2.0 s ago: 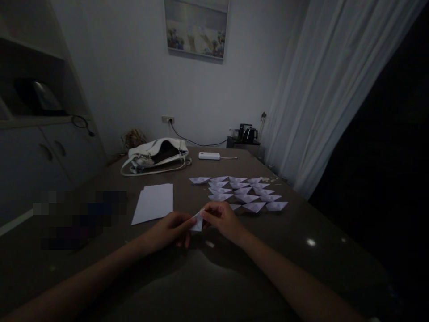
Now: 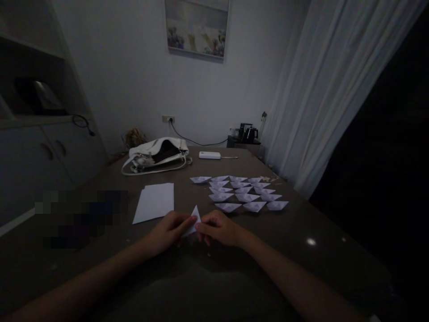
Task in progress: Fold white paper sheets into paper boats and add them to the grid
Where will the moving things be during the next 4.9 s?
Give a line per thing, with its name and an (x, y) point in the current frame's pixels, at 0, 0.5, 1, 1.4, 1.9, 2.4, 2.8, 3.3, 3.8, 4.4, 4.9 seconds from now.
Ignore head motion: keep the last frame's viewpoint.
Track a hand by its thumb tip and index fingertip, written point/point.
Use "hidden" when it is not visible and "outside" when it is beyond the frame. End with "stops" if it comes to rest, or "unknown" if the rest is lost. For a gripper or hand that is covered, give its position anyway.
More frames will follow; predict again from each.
folded white paper boat: (194, 220) (196, 241) (201, 231) (197, 222) (192, 235) (196, 216) (197, 215) (197, 215) (196, 215) (197, 219) (195, 215)
left hand: (200, 219)/(193, 237) (199, 219)/(186, 234) (197, 213)/(190, 230) (200, 215)/(194, 229) (193, 214)/(186, 238) (198, 213)/(202, 210) (200, 216)/(201, 208) (199, 219)/(201, 210) (196, 213)/(197, 209) (200, 217)/(192, 214) (199, 218)/(189, 212)
right hand: (194, 228)/(202, 242) (197, 235)/(210, 244) (203, 222)/(214, 232) (199, 217)/(208, 232) (195, 229)/(204, 244) (200, 213)/(201, 224) (198, 214)/(201, 211) (198, 216)/(200, 211) (201, 213)/(197, 209) (203, 217)/(197, 218) (194, 223)/(200, 230)

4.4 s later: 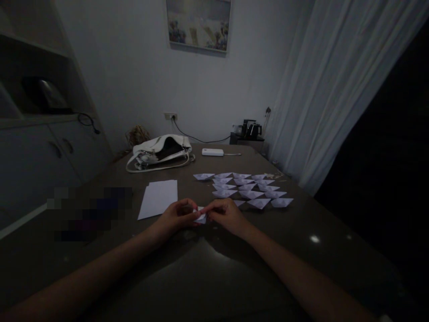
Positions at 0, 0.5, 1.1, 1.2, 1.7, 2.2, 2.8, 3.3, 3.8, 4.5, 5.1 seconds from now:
folded white paper boat: (200, 216) (199, 212) (197, 214) (197, 215) (197, 214) (200, 209) (202, 223) (202, 217) (203, 201) (205, 202) (199, 208)
left hand: (203, 214)/(196, 210) (203, 215)/(193, 209) (201, 205)/(194, 206) (201, 205)/(196, 211) (203, 207)/(195, 215) (200, 206)/(195, 212) (203, 221)/(201, 221) (199, 213)/(197, 215) (193, 199)/(188, 202) (195, 202)/(192, 205) (202, 212)/(201, 205)
right hand: (207, 213)/(200, 215) (198, 219)/(203, 226) (201, 222)/(206, 226) (201, 223)/(206, 226) (199, 219)/(203, 227) (203, 217)/(207, 223) (202, 219)/(202, 218) (207, 209)/(207, 211) (218, 194)/(217, 197) (220, 193)/(220, 197) (212, 201)/(212, 204)

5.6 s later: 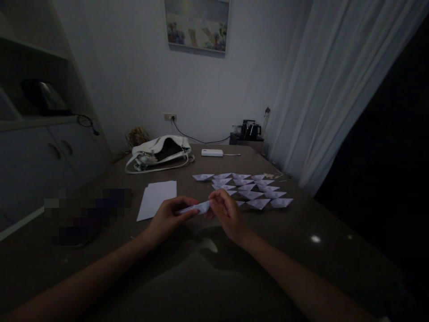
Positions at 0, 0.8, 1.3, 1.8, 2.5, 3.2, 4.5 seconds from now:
folded white paper boat: (198, 207) (200, 213) (199, 211) (200, 217) (199, 222) (197, 220) (193, 217)
left hand: (200, 211)/(198, 207) (203, 213)/(200, 215) (203, 216)/(196, 223) (202, 212)/(198, 225) (203, 217)/(201, 230) (201, 212)/(198, 225) (199, 220)/(196, 222)
right hand: (208, 203)/(208, 202) (200, 212)/(203, 221) (201, 212)/(205, 220) (199, 215)/(205, 224) (197, 224)/(203, 231) (195, 224)/(204, 235) (203, 214)/(206, 222)

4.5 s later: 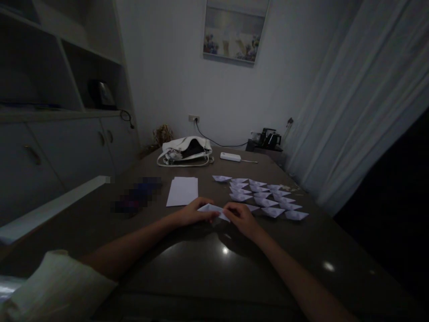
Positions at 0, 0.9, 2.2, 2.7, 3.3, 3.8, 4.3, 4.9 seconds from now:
folded white paper boat: (214, 211) (218, 212) (221, 212) (220, 212) (223, 211) (221, 215) (220, 213) (223, 209)
right hand: (223, 210)/(224, 218) (221, 214)/(222, 216) (227, 215)/(226, 216) (225, 213)/(225, 214) (229, 211)/(228, 213) (224, 217)/(223, 218) (226, 217)/(223, 215) (232, 211)/(230, 213)

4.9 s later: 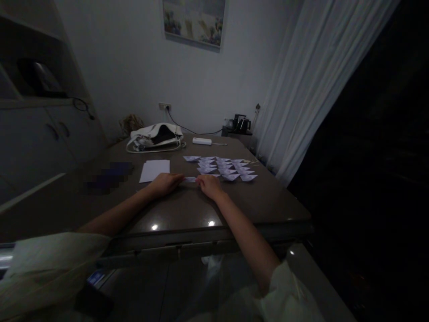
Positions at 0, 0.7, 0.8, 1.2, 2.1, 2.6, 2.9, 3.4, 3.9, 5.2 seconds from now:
left hand: (182, 180)/(181, 183) (184, 181)/(184, 181) (184, 183)/(184, 183) (184, 181)/(183, 181) (188, 183)/(191, 177) (196, 179)/(196, 179) (195, 181)/(195, 180) stops
right hand: (197, 179)/(197, 182) (194, 181)/(195, 184) (192, 183)/(193, 185) (195, 180)/(195, 183) (192, 177)/(195, 179) (194, 176)/(195, 172) (193, 178)/(194, 172) (194, 178)/(195, 178) stops

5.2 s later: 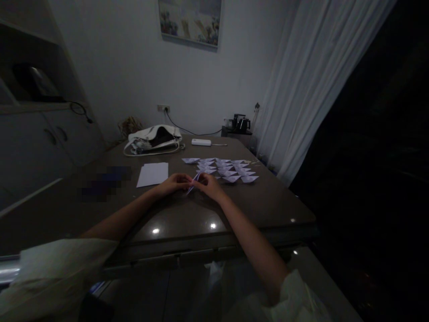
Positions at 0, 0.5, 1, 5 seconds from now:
left hand: (194, 185)/(193, 184) (194, 185)/(193, 183) (192, 183)/(192, 184) (210, 205)/(210, 199)

